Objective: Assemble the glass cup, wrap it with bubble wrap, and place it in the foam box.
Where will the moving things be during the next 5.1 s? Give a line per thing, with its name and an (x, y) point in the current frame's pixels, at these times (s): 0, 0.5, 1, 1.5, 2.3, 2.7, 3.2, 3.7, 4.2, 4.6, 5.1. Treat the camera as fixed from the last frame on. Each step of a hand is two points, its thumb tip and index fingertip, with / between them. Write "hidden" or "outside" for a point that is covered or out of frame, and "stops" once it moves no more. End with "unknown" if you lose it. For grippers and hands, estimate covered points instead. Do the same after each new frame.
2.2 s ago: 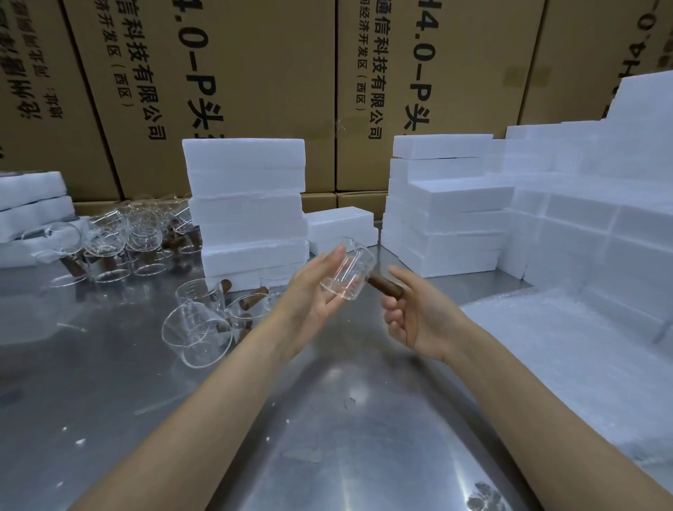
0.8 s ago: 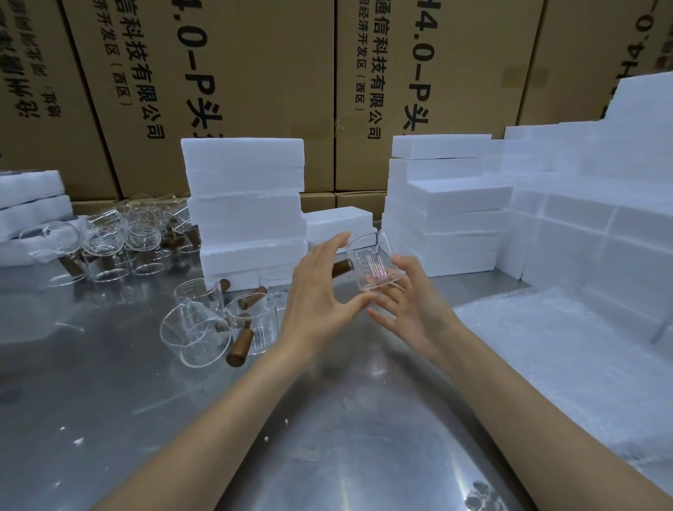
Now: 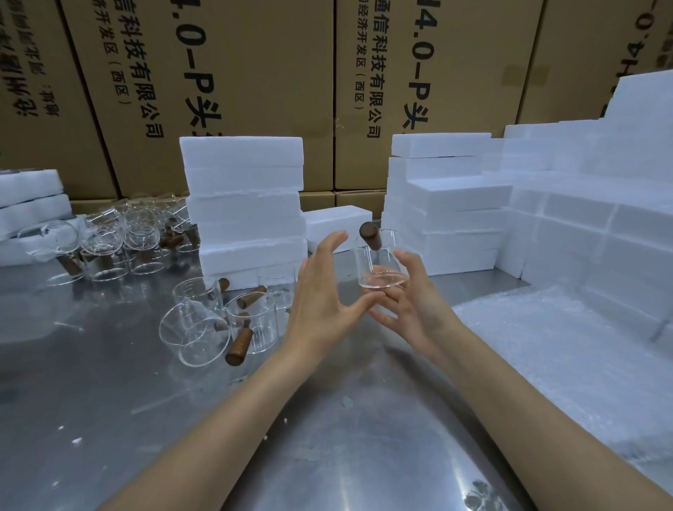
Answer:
glass cup with wooden handle: (379, 258) (367, 265) (362, 263) (367, 290) (370, 305) stops
bubble wrap bag: (568, 363) (568, 363) (568, 363) (568, 363) (568, 363) (568, 363) (572, 365) (456, 300) (401, 258) (360, 254) (352, 248)
left hand: (380, 289)/(348, 233) (374, 281)/(356, 234) (365, 261)/(357, 250) (376, 302)/(356, 264) (383, 310)/(352, 272) (385, 310)/(353, 272) (387, 312)/(355, 272) (405, 307)/(382, 254) (372, 241)/(373, 273) (337, 221)/(321, 261) (370, 241)/(326, 248)
right hand: (391, 249)/(368, 271) (361, 269)/(364, 266) (371, 263)/(361, 264) (412, 272)/(398, 275) (415, 286)/(432, 274) (460, 321)/(460, 304) (484, 314)/(478, 308) (472, 201)/(476, 221) (501, 207)/(495, 220) (387, 243)/(403, 261) (394, 249)/(398, 257)

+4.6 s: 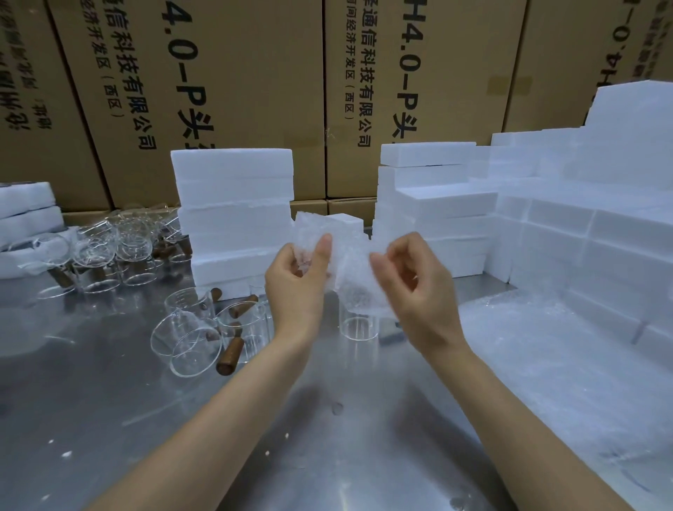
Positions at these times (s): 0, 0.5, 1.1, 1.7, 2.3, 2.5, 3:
glass cup with wooden handle: (360, 316) (360, 316) (360, 316) (344, 320) (439, 261) (418, 275) (369, 306)
bubble wrap bag: (345, 263) (339, 257) (334, 272) (330, 282) (365, 316) (364, 312) (357, 312)
left hand: (325, 231)/(310, 270) (356, 250)/(315, 257) (304, 233)/(309, 230) (312, 263)/(304, 265) (369, 335)/(364, 319) (370, 310)/(351, 344) (359, 279)/(355, 287)
right hand: (371, 253)/(389, 269) (381, 257)/(384, 265) (406, 256)/(399, 261) (373, 290)/(380, 318) (493, 253)/(471, 263) (453, 255)/(442, 268) (401, 257)/(395, 283)

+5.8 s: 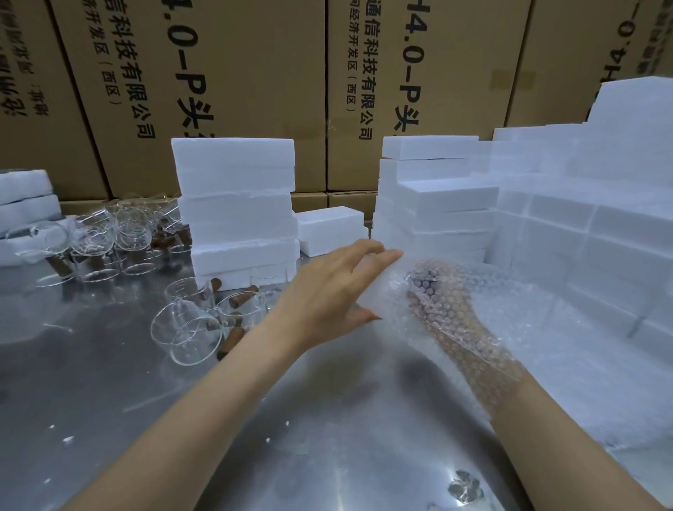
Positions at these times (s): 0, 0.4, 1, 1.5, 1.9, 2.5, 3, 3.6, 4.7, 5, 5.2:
glass cup with wooden handle: hidden (361, 299) (332, 276) (362, 306) (365, 317) (360, 321) (359, 321) (362, 320) (359, 322) (353, 323) (361, 321)
bubble wrap bag: (442, 316) (393, 307) (352, 230) (397, 276) (386, 289) (360, 303) (360, 306) (362, 313) (359, 318) (353, 319) (363, 319)
left hand: (378, 312)/(392, 249) (379, 313)/(358, 279) (351, 275)/(349, 277) (370, 321)/(370, 287) (380, 333)/(385, 300) (374, 298)/(371, 285) (376, 303)/(371, 290) (354, 285)/(363, 305) (359, 308)/(350, 324) (335, 290)/(345, 313) (314, 273)/(330, 271)

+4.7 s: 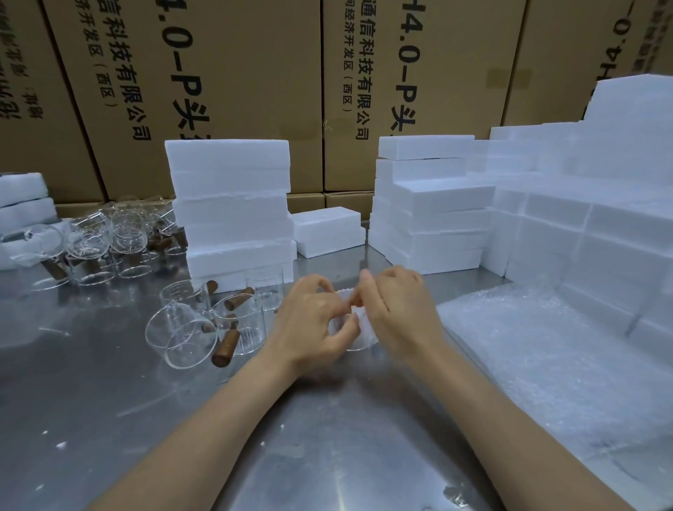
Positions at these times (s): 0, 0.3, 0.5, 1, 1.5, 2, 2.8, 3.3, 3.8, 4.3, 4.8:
white foam box lid: (326, 223) (326, 223) (326, 223) (326, 223) (326, 223) (326, 223) (317, 220) (321, 222) (330, 232) (343, 249) (360, 266)
white foam box base: (331, 243) (331, 243) (331, 243) (331, 243) (328, 238) (328, 239) (320, 239) (325, 245) (334, 258) (347, 280) (365, 298)
left hand: (354, 310)/(346, 326) (330, 291)/(341, 314) (310, 275)/(325, 272) (313, 252)/(322, 252) (312, 249)/(302, 240) (312, 248)/(298, 247) (309, 247)/(291, 239) (309, 252)/(290, 243) (315, 267)/(296, 256) (319, 292)/(308, 274) (324, 316)/(312, 299)
right hand: (364, 273)/(350, 311) (345, 285)/(351, 325) (371, 269)/(353, 305) (383, 244)/(373, 251) (369, 229)/(357, 230) (368, 226)/(360, 226) (360, 226)/(352, 231) (361, 234)/(352, 240) (371, 240)/(362, 241) (393, 266)/(383, 264) (419, 264)/(415, 282)

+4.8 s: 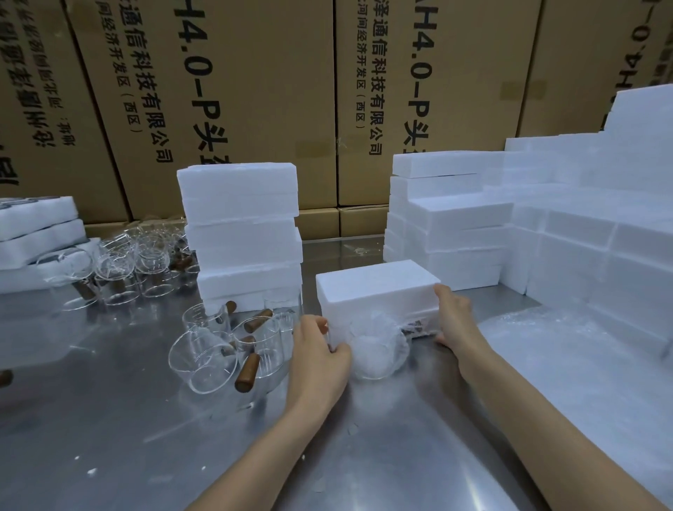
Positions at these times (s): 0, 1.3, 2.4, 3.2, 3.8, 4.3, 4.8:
glass cup with wooden handle: (375, 346) (377, 348) (356, 299) (362, 302) hidden hidden hidden
bubble wrap bag: (376, 345) (377, 347) (357, 296) (363, 300) hidden hidden hidden
white foam box lid: (377, 290) (328, 241) (312, 242) (366, 255) (378, 277) (378, 286) (376, 287)
left hand: (341, 338)/(329, 322) (301, 274)/(305, 267) (290, 275)/(301, 274) (342, 271)/(307, 261) (363, 293)/(317, 260) (362, 295)/(323, 265) (348, 280)/(321, 266)
right hand: (436, 285)/(433, 303) (404, 308)/(406, 338) (384, 277)/(381, 289) (437, 242)/(424, 231) (423, 257)/(428, 258) (422, 269)/(426, 271) (417, 271)/(428, 277)

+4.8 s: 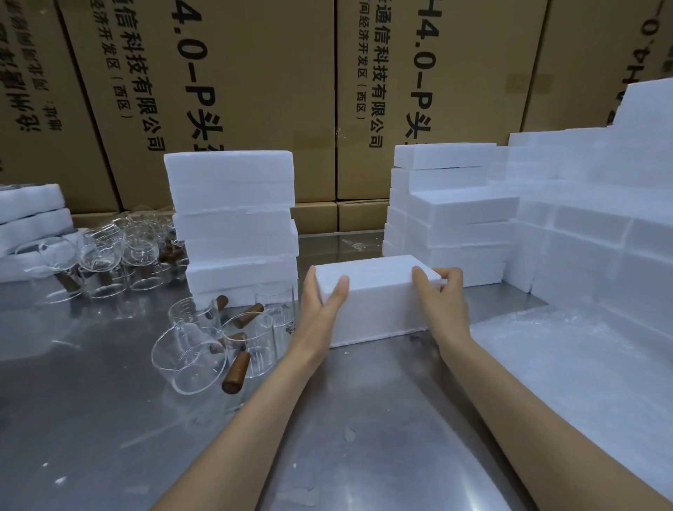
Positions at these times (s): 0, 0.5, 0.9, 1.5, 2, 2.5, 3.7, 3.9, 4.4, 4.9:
white foam box lid: (376, 282) (375, 283) (457, 170) (470, 155) stops
white foam box base: (380, 322) (379, 323) (459, 212) (471, 183) (473, 187) (468, 186) stops
glass cup with wooden handle: (248, 345) (248, 345) (248, 345) (248, 345) (248, 345) (248, 345) (319, 327) (365, 334) (384, 319) (329, 315)
left hand: (346, 274)/(318, 259) (336, 280)/(346, 297) (404, 155)/(422, 173) (415, 156)/(435, 170) (416, 161)/(429, 172) (394, 166)/(422, 180) (343, 356)/(364, 331) (367, 377)/(373, 381) (383, 352)/(374, 303) (360, 333)/(331, 291)
right hand: (419, 266)/(430, 272) (414, 271)/(432, 276) (505, 159)/(527, 169) (511, 136)/(525, 146) (508, 142)/(524, 152) (523, 118)/(542, 136) (365, 303)/(356, 314) (363, 284)/(351, 304) (394, 285)/(374, 300) (361, 283)/(342, 319)

